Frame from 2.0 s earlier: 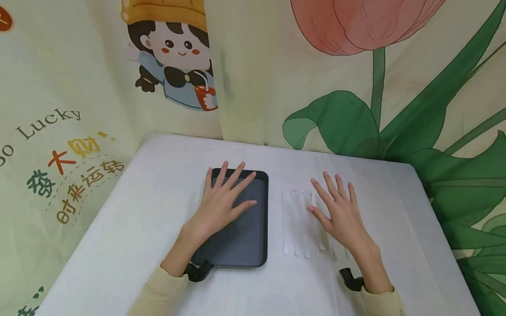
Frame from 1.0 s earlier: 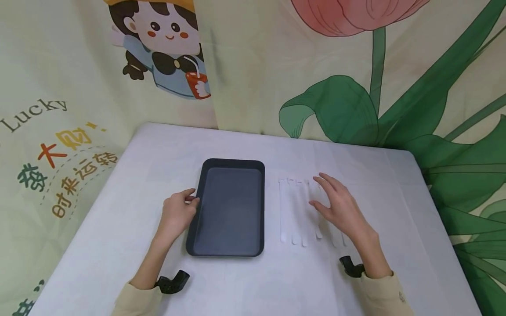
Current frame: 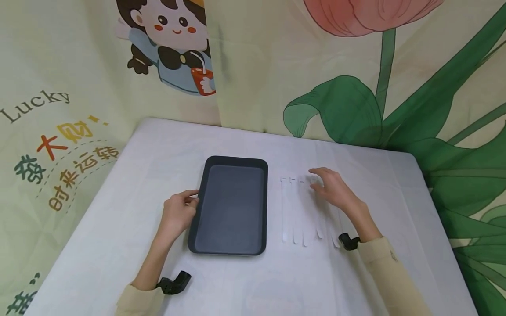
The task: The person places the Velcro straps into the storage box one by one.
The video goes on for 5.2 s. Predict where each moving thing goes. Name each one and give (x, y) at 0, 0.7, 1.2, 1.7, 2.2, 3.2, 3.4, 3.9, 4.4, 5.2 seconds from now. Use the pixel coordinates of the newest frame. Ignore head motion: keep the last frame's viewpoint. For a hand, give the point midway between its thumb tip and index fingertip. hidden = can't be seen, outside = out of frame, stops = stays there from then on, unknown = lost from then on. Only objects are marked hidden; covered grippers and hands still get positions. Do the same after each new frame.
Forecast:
white Velcro strap: (315, 209) (315, 209) (315, 209) (315, 209) (317, 209) (306, 212) (299, 210) (277, 206) (253, 203) (218, 205)
right hand: (296, 178) (297, 177) (298, 178) (300, 180) (302, 179) (295, 173) (289, 171) (270, 166) (244, 164) (208, 167)

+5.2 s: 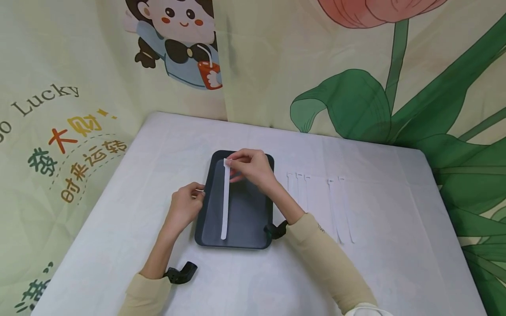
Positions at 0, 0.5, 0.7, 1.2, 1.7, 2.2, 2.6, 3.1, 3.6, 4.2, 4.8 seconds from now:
white Velcro strap: (225, 199) (212, 201) (211, 203) (212, 208) stops
right hand: (215, 162) (204, 166) (203, 169) (201, 176) (203, 177) (205, 177) (210, 179) (236, 181) (273, 177) (310, 180) (321, 176)

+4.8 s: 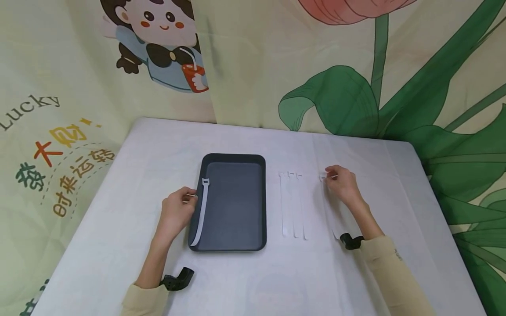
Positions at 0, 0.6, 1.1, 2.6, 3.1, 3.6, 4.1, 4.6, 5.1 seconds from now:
white Velcro strap: (327, 207) (327, 209) (323, 213) (264, 213) (245, 205) (230, 205) (221, 204) (215, 206) (212, 210)
right hand: (312, 174) (309, 177) (303, 174) (255, 171) (239, 167) (224, 168) (214, 169) (207, 172) (203, 178)

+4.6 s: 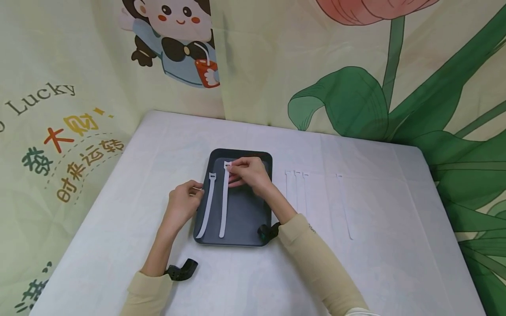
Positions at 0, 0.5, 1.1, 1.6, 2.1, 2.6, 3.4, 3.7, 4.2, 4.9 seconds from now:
right hand: (216, 167) (211, 173) (211, 177) (210, 178) (212, 177) (215, 179) (238, 177) (256, 177) (286, 180) (321, 180)

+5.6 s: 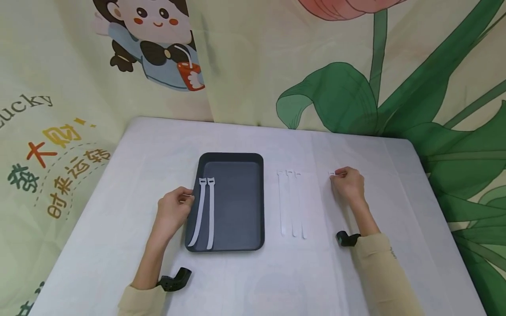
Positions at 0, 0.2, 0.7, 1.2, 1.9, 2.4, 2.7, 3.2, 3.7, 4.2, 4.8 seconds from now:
white Velcro strap: (340, 208) (339, 207) (340, 207) (337, 206) (322, 207) (302, 203) (286, 198) (260, 202) (237, 206) (224, 212) (223, 214)
right hand: (320, 175) (319, 176) (318, 175) (316, 176) (303, 172) (288, 167) (277, 164) (251, 165) (227, 173) (213, 179) (212, 184)

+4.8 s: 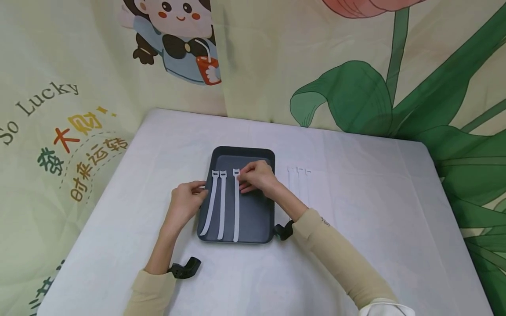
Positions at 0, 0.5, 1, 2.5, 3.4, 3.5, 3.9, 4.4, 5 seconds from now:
white Velcro strap: (310, 192) (310, 192) (310, 192) (310, 192) (310, 192) (310, 192) (313, 203) stops
right hand: (226, 177) (223, 180) (225, 179) (265, 176) (299, 173) (300, 173) (296, 175) (296, 174) (300, 171)

